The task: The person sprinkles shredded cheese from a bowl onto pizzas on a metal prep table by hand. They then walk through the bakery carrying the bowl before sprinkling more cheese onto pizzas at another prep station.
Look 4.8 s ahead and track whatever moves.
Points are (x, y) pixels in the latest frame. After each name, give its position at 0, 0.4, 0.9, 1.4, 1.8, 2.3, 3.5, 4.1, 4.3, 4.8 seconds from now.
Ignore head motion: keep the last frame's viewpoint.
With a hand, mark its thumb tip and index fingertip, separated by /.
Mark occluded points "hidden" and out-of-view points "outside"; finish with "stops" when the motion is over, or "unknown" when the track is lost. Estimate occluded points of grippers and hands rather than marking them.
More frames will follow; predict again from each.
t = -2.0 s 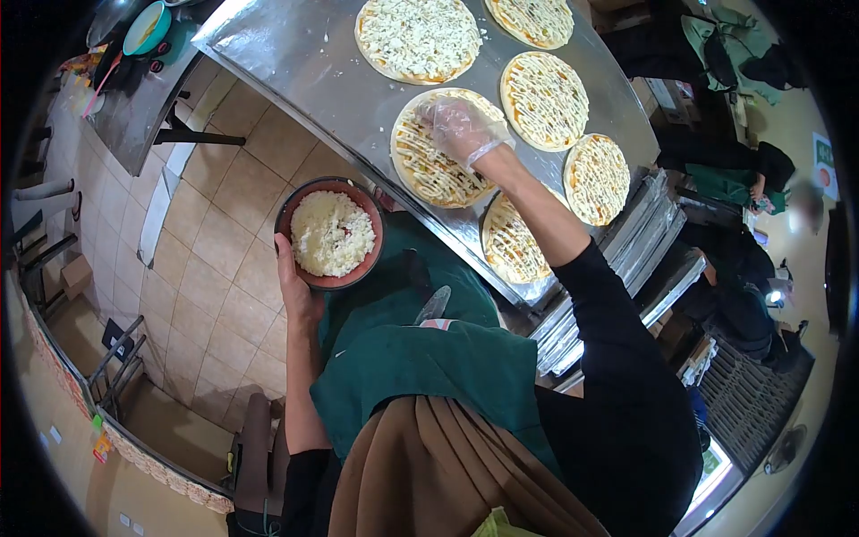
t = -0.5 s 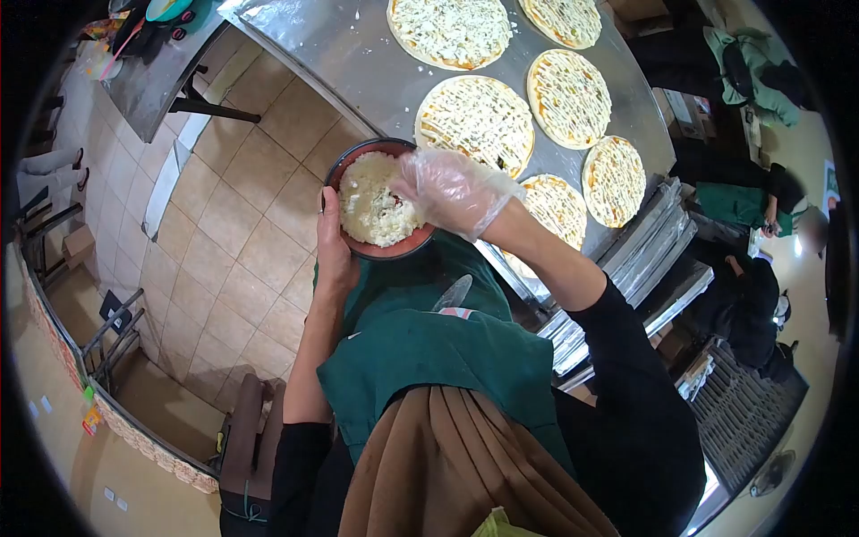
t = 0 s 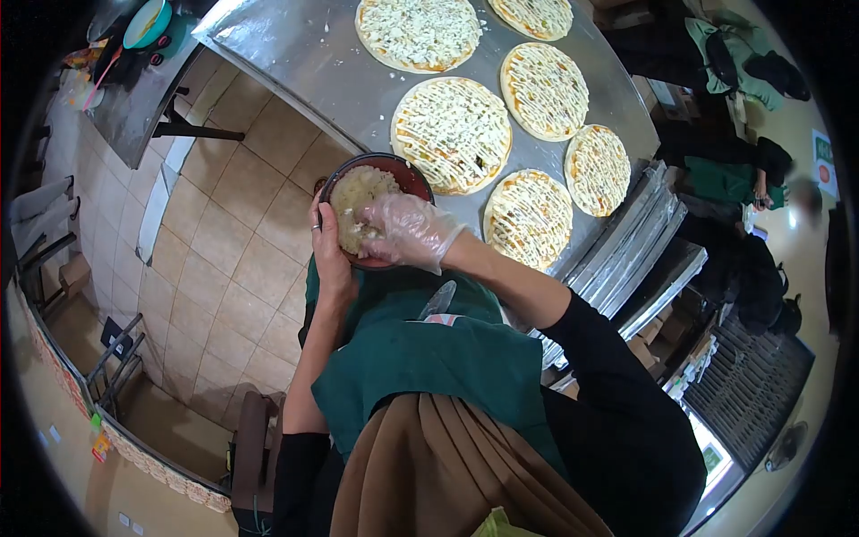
red and black bowl of shredded cheese: (374, 209) (383, 204) (365, 206) (339, 218) (343, 220) (349, 223) (400, 217) (381, 202) (357, 210) (343, 223)
left hand: (321, 205)/(336, 189) (333, 192)/(355, 179) (309, 197)/(336, 184) (288, 216)/(309, 201) unknown
right hand: (372, 241)/(366, 225) (393, 226)/(383, 212) (483, 155)/(481, 154) (513, 129)/(509, 127) (496, 159)/(491, 153) (484, 159)/(480, 155) (390, 254)/(388, 243) (475, 159)/(466, 152) (485, 161)/(482, 154) (473, 178)/(469, 169)

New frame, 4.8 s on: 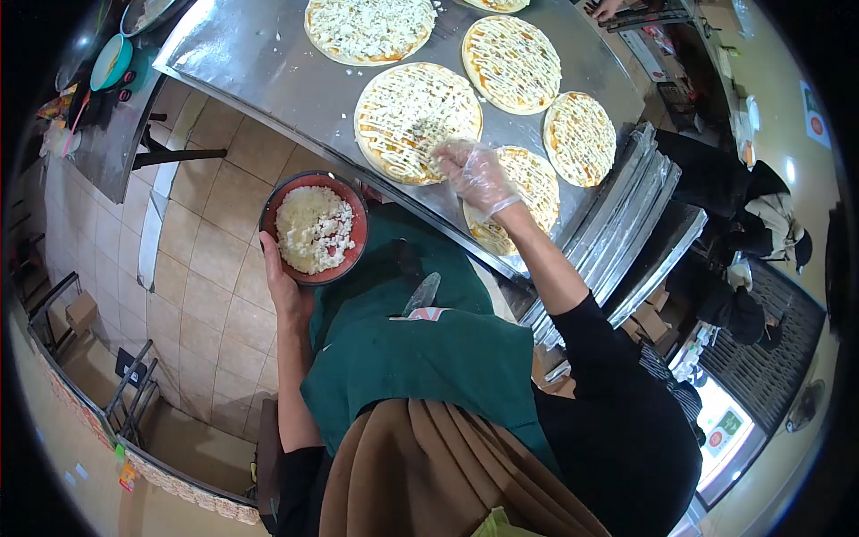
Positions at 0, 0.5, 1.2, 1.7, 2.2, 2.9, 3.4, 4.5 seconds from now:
red and black bowl of shredded cheese: (314, 228) (317, 230) (323, 224) (344, 210) (347, 202) (312, 209) (324, 208) (328, 207)
left hand: (261, 235)/(285, 213) (263, 236)/(284, 215) (267, 227)/(293, 205) (290, 212)/(301, 193) (288, 202)/(314, 183) (256, 217)/(281, 196) (271, 212)/(297, 192) (273, 210)/(303, 191)
right hand: (442, 163)/(437, 154) (417, 148)/(410, 142) (388, 168)/(386, 164) (336, 257)/(338, 234) (342, 237)/(342, 216) (377, 127)/(381, 109) (362, 170)/(351, 165) (365, 150)/(354, 154)

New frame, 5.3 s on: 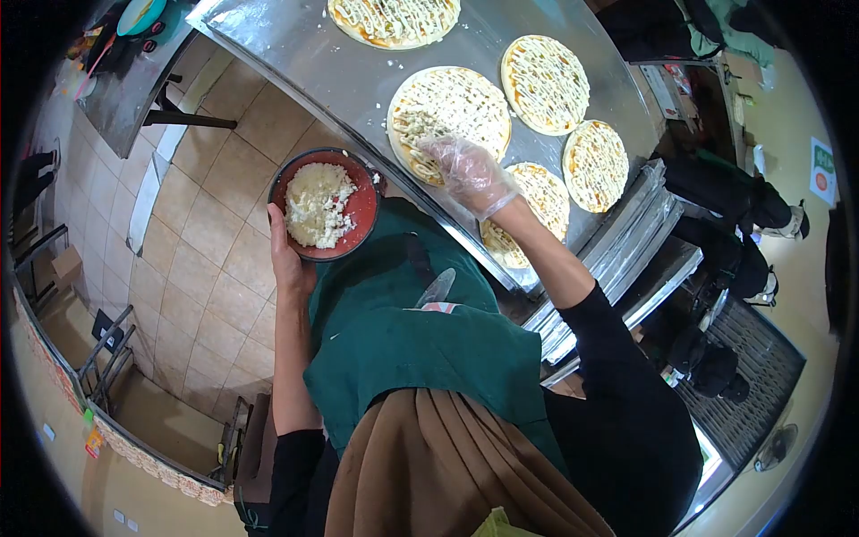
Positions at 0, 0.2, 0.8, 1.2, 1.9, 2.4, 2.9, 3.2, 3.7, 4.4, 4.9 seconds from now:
red and black bowl of shredded cheese: (323, 204) (326, 204) (329, 207) (334, 203) (364, 192) (378, 195) (385, 197) (384, 199) (383, 195) (381, 186) (394, 189)
left hand: (270, 206)/(294, 188) (272, 206)/(299, 188) (273, 208)/(300, 189) (276, 203)/(307, 184) (295, 182)/(328, 164) (305, 176)/(332, 159) (308, 177)/(340, 154) (308, 180)/(339, 158) (309, 176)/(339, 154) (309, 163)/(333, 144) (319, 164)/(343, 143)
right hand: (443, 167)/(425, 147) (439, 175)/(433, 159) (423, 138)/(415, 131) (432, 117)/(430, 111) (410, 197)/(402, 187) (419, 208)/(403, 195) (395, 184)/(366, 156) (388, 186)/(371, 162) (381, 184)/(373, 157) (418, 189)/(411, 163) (426, 212)/(408, 168)

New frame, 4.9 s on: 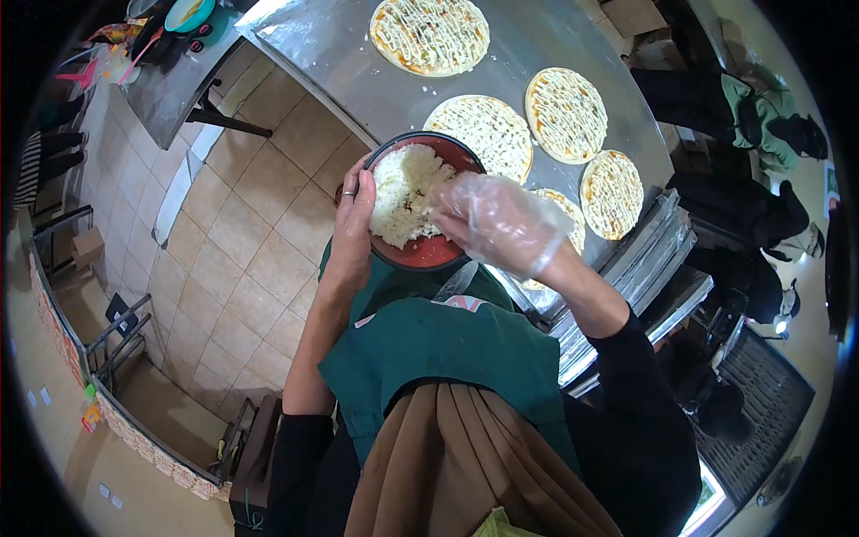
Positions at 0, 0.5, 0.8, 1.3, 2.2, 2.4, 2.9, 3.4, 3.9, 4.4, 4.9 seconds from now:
red and black bowl of shredded cheese: (425, 201) (432, 210) (424, 205) (388, 226) (366, 218) (361, 221) (345, 212) (328, 204) (311, 195) (293, 186) (334, 171)
left hand: (362, 172)/(382, 158) (375, 177)/(398, 167) (370, 176)/(396, 168) (336, 206)/(366, 201) (313, 206)/(338, 197) (308, 209)/(333, 200) unknown
right hand: (452, 224)/(439, 184) (405, 229)/(390, 190) (428, 209)/(409, 183) (379, 232)/(362, 206) (507, 116)/(502, 110) (492, 109)/(486, 101) (479, 110)/(477, 106) (516, 165)/(520, 161) (506, 114)/(500, 114) (496, 117)/(493, 114) (499, 58)/(491, 47)

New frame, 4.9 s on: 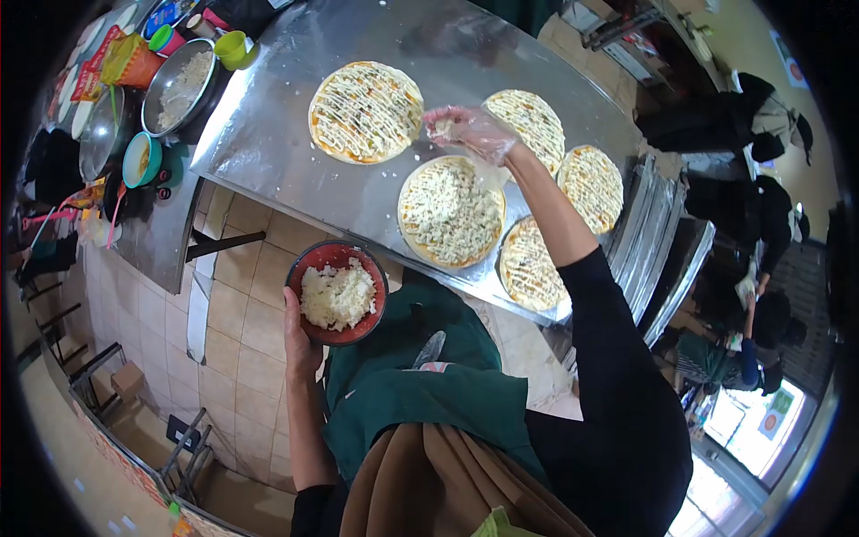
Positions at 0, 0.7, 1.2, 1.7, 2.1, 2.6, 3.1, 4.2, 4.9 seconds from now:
red and black bowl of shredded cheese: (337, 293) (297, 218) (262, 159) (290, 152) (275, 158) (238, 178) (236, 184) (231, 192) (234, 192)
left hand: (284, 290)/(311, 274) (240, 219)/(270, 203) (227, 132)/(251, 129) (256, 120)/(284, 123) (235, 134)/(267, 136) (199, 159)/(231, 159) (198, 165)/(228, 163) (191, 174)/(224, 174) (195, 175)/(225, 173)
right hand: (434, 128)/(424, 118) (374, 88)/(374, 81) (243, 197)/(242, 169) (261, 145)/(266, 143) (344, 75)/(345, 79) (384, 85)/(382, 78) (359, 76)/(355, 75) (339, 117)/(335, 115) (356, 120)/(356, 120)

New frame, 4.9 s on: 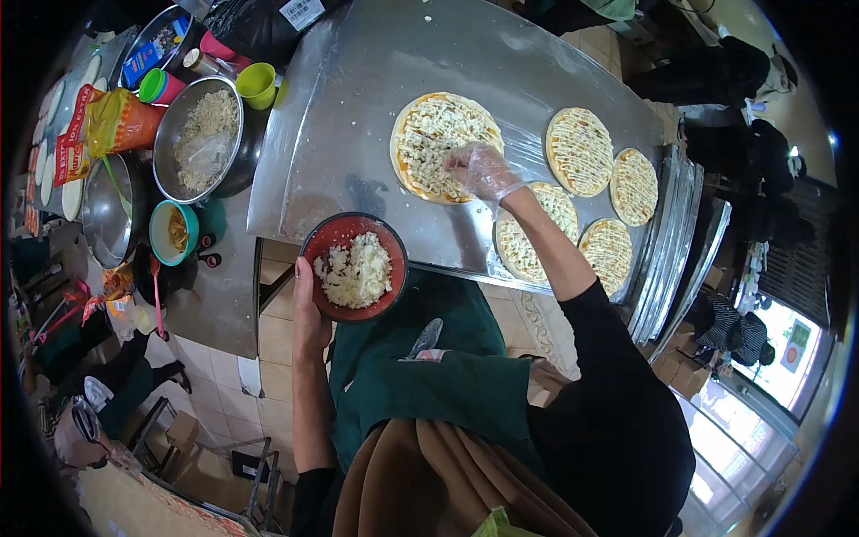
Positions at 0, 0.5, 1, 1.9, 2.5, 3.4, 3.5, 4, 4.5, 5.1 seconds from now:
red and black bowl of shredded cheese: (353, 267) (378, 243) (442, 232) (416, 240) (406, 249) (391, 262) (391, 262) (399, 261) (430, 254) (434, 253)
left hand: (298, 259)/(328, 245) (318, 237)/(344, 220) (400, 203)/(417, 197) (367, 224)/(387, 216) unknown
right hand: (453, 165)/(449, 163) (487, 128)/(486, 122) (427, 272)/(412, 260) (475, 156)/(468, 150) (482, 113)/(475, 111) (491, 170)/(484, 162) (492, 172)/(484, 165) (464, 179)/(453, 173) (422, 273)/(418, 258) (420, 270)/(409, 264)

